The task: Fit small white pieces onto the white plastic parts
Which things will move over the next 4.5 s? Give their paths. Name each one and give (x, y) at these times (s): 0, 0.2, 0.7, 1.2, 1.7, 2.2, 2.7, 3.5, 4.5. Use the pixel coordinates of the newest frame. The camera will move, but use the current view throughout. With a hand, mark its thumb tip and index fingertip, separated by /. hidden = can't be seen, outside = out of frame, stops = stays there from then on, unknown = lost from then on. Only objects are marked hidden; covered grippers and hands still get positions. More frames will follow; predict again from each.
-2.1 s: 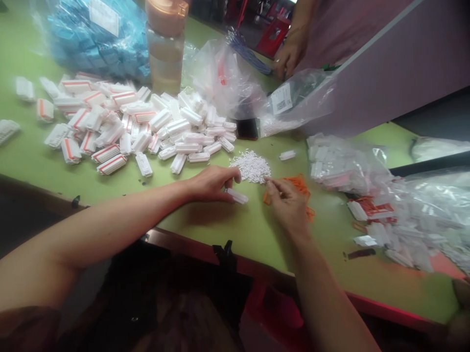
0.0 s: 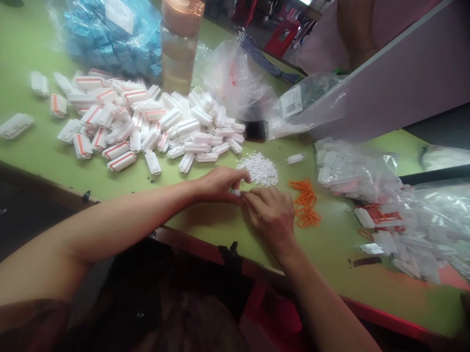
left hand: (241, 202)/(247, 185) (242, 202)/(247, 184) (242, 204)/(239, 188) (242, 202)/(236, 187) (243, 202)/(235, 188) (242, 202)/(235, 188) (242, 201)/(242, 191) stops
right hand: (243, 194)/(241, 195) (244, 200)/(240, 195) (243, 176)/(243, 179) (244, 188)/(243, 192) (243, 190)/(239, 193) (246, 202)/(241, 190) (279, 188)/(272, 183) (271, 181)/(267, 184) (266, 188)/(261, 193)

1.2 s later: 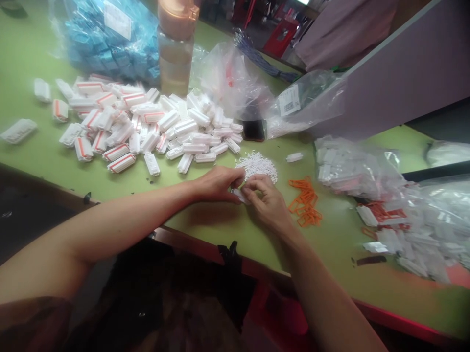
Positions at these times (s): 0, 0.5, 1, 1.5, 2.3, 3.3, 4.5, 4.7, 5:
right hand: (243, 188)/(242, 191) (241, 190)/(238, 193) (245, 202)/(240, 189) (278, 187)/(271, 183) (270, 181)/(267, 184) (265, 188)/(260, 192) (265, 194)/(261, 192) (260, 191)/(258, 193) (257, 192)/(251, 194)

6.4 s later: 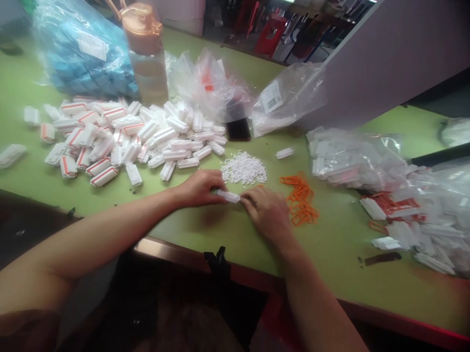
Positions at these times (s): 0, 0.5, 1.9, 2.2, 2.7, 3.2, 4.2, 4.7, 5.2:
right hand: (242, 197)/(242, 200) (238, 195)/(236, 197) (240, 192)/(240, 196) (233, 194)/(234, 197) (233, 203)/(230, 199) (236, 200)/(234, 198) (233, 201)/(230, 198) (248, 185)/(248, 187) (246, 186)/(245, 188)

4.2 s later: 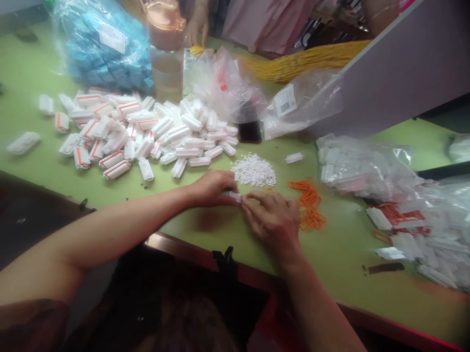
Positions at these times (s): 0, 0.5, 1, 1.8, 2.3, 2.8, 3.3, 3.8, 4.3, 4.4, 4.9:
right hand: (244, 202)/(240, 198) (258, 186)/(257, 189) (256, 187)/(254, 190) (257, 188)/(256, 190) (251, 194)/(250, 198) (246, 193)/(244, 198) (246, 201)/(240, 198) (245, 202)/(239, 197) (266, 186)/(265, 189) (261, 185)/(262, 188) (262, 186)/(259, 189)

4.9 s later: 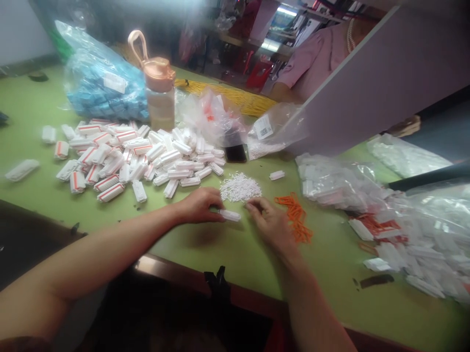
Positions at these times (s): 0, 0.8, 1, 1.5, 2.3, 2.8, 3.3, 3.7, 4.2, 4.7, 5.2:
right hand: (248, 204)/(247, 207) (225, 209)/(225, 211) (225, 209)/(225, 210) (226, 210)/(224, 211) (227, 211)/(225, 212) (224, 217)/(219, 211) (236, 200)/(233, 200) (230, 197)/(230, 201) (233, 209)/(233, 213) (225, 210)/(226, 213) (236, 210)/(230, 207)

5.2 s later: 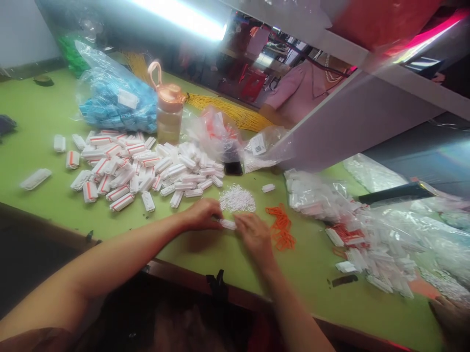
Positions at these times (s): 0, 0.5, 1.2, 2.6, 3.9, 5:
right hand: (235, 220)/(230, 216) (234, 211)/(232, 215) (226, 221)/(225, 222) (246, 214)/(242, 213) (236, 232)/(232, 226) (237, 226)/(236, 227)

